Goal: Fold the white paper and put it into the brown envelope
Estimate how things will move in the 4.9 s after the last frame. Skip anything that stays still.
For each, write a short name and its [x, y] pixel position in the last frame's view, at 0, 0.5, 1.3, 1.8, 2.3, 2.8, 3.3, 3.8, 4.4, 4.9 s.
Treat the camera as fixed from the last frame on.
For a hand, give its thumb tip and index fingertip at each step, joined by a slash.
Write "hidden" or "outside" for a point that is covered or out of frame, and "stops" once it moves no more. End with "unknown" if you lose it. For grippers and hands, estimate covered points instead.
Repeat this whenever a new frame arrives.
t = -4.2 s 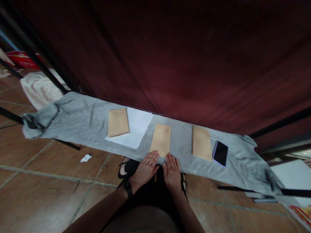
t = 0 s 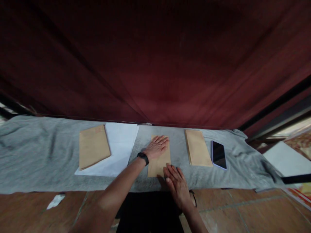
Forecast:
left hand: [166, 148]/[169, 142] [168, 167]/[171, 159] [158, 177]/[165, 172] [164, 186]/[170, 169] [165, 195]/[168, 173] [165, 196]/[168, 177] [163, 199]/[164, 180] [167, 195]/[167, 177] [155, 168]/[157, 156] [157, 153]/[159, 145]
right hand: [167, 181]/[163, 169] [166, 182]/[164, 170] [168, 152]/[166, 146] [164, 151]/[163, 140] [164, 166]/[160, 156] [151, 149]/[151, 141] [149, 166]/[147, 155] [161, 151]/[162, 141] [160, 166]/[160, 153] [155, 175]/[156, 161]

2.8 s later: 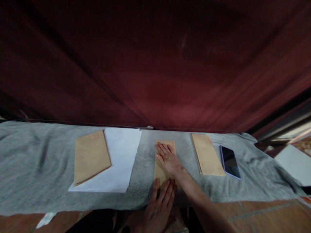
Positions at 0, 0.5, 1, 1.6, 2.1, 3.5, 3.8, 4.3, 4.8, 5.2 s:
left hand: [176, 213]/[178, 190] [174, 218]/[174, 194] [179, 213]/[177, 189] [162, 179]/[164, 165] [163, 160]/[166, 151] [173, 188]/[178, 170] [172, 207]/[182, 184] [175, 220]/[183, 188] [178, 215]/[181, 191] [180, 215]/[182, 191]
right hand: [157, 157]/[156, 147] [156, 177]/[152, 164] [167, 159]/[169, 147] [168, 176]/[167, 161] [163, 187]/[163, 171] [179, 178]/[174, 181] [177, 160]/[171, 156] [167, 157]/[166, 147] [161, 154]/[161, 144] [156, 167]/[152, 157]

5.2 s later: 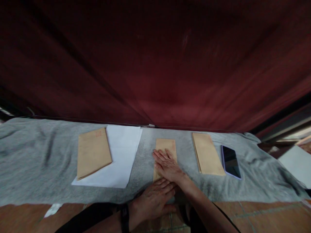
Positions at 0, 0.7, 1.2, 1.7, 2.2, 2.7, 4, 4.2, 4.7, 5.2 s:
left hand: [177, 212]/[180, 189] [177, 211]/[181, 188] [175, 217]/[181, 189] [169, 222]/[180, 195] [169, 221]/[178, 194] [164, 184]/[166, 168] [177, 156]/[178, 147] [177, 160]/[178, 151] [179, 179]/[181, 166] [178, 203]/[184, 186]
right hand: [155, 165]/[152, 155] [166, 160]/[164, 150] [168, 154]/[173, 144] [167, 175]/[166, 160] [169, 188]/[166, 172] [171, 183]/[169, 168] [177, 179]/[172, 177] [179, 178]/[174, 176] [185, 159]/[178, 155] [179, 167]/[174, 157]

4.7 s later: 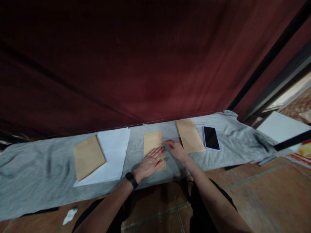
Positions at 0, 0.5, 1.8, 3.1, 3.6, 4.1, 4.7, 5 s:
left hand: [164, 163]/[166, 152] [164, 181]/[168, 167] [161, 145]/[162, 138] [164, 184]/[167, 167] [163, 184]/[167, 171] [162, 146]/[163, 139] [161, 140]/[161, 133] [160, 142]/[157, 133]
right hand: [169, 146]/[163, 144] [165, 154]/[160, 146] [166, 156]/[160, 147] [161, 150]/[159, 144] [160, 148]/[158, 140] [165, 150]/[158, 146] [164, 164]/[161, 145] unknown

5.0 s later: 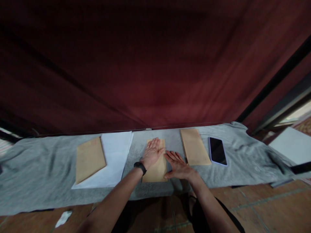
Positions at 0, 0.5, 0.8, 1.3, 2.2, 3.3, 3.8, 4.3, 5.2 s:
left hand: [163, 149]/[160, 139] [156, 157]/[152, 145] [159, 172]/[160, 159] [163, 200]/[168, 180] [166, 207]/[169, 183] [167, 207]/[168, 186] [161, 182]/[162, 169] [163, 181]/[161, 164] [165, 144]/[166, 137]

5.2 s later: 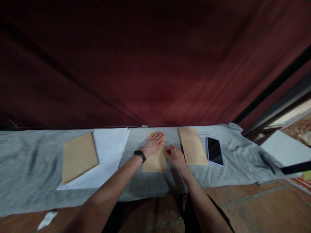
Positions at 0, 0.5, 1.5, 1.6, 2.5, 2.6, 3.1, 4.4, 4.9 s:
brown envelope: [155, 151] [155, 151] [155, 151] [155, 151] [155, 151] [153, 150] [151, 148] [156, 144] [165, 147]
left hand: [163, 142]/[164, 136] [163, 150]/[166, 143] [165, 180]/[169, 166] [166, 180]/[169, 166] [162, 174]/[166, 169] [161, 173]/[166, 169] [157, 167]/[164, 157] [140, 143]/[143, 142] [153, 156]/[151, 158]
right hand: [167, 153]/[167, 152] [169, 150]/[167, 151] [169, 152]/[168, 155] [168, 153]/[167, 159] unknown

